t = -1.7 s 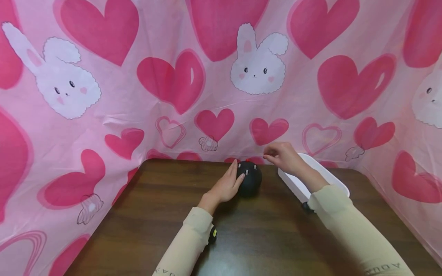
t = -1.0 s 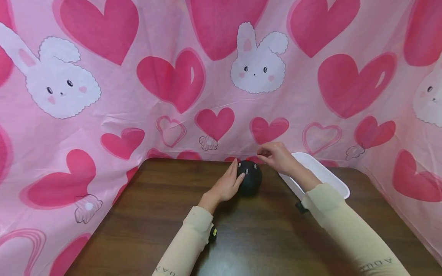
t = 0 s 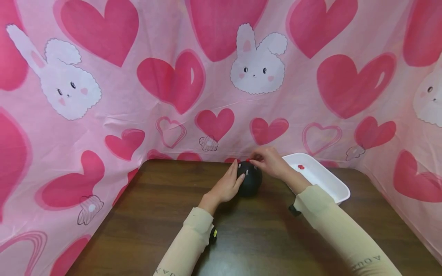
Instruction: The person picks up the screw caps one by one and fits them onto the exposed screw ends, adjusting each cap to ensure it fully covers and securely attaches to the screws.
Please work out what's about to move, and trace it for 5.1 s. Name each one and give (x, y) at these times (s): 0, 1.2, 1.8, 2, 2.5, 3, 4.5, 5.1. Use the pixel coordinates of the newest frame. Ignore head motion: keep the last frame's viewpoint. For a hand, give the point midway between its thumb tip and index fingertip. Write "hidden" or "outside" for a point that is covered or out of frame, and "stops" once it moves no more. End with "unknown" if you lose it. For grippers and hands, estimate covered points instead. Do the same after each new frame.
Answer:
small red screw cap: (249, 160) (242, 162) (240, 162) (239, 161) (239, 162) (239, 163) hidden (239, 164)
right hand: (250, 162) (242, 163) stops

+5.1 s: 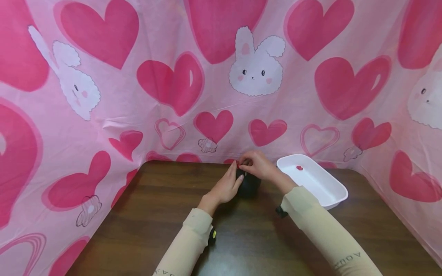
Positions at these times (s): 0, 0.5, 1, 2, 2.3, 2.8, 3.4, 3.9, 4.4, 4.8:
right hand: (239, 167) (242, 166) (246, 166) (254, 164) (258, 164) (262, 163) (270, 159) (276, 157) (283, 155) (286, 153)

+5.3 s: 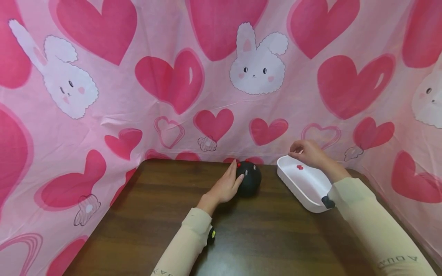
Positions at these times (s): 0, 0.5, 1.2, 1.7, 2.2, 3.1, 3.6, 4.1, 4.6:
right hand: (291, 155) (293, 156) (298, 156) (298, 158) (298, 160) (301, 166) (301, 171) stops

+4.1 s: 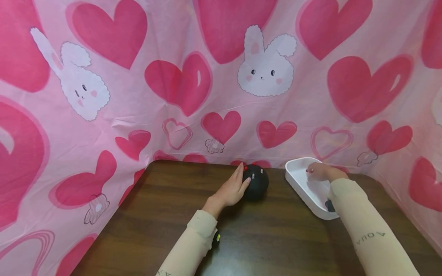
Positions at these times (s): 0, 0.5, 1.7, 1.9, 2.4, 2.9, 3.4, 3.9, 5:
right hand: (311, 178) (311, 177) (315, 186) (316, 185) (316, 182) (317, 177) (317, 177) (315, 175) (315, 172)

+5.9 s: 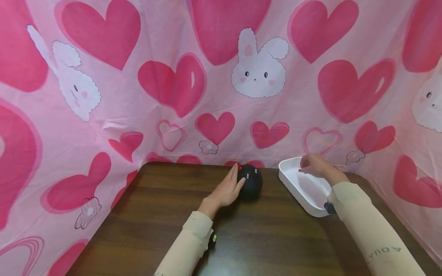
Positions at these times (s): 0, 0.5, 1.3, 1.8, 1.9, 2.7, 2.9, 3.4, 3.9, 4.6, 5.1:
small red screw cap: (301, 169) (298, 167) (291, 160) (285, 158) (284, 157) (276, 157) (275, 156) (269, 158) (264, 161) (260, 165) (256, 167)
right hand: (303, 170) (298, 167) (291, 159) (285, 157) (284, 157) (276, 157) (274, 155) (269, 156) (264, 160) (259, 164) (256, 167)

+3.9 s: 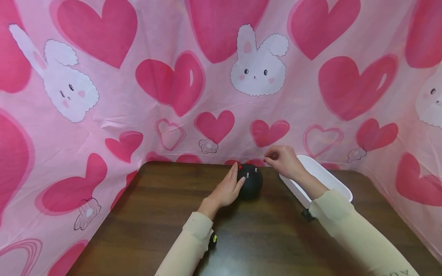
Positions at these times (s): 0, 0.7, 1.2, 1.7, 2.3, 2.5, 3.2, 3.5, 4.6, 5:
small red screw cap: (264, 160) (260, 164) (256, 166) (252, 169) (249, 171) (249, 171) stops
right hand: (264, 159) (259, 163) (256, 166) (251, 169) (248, 170) (249, 171) (248, 174) (247, 174) (248, 176) (254, 172)

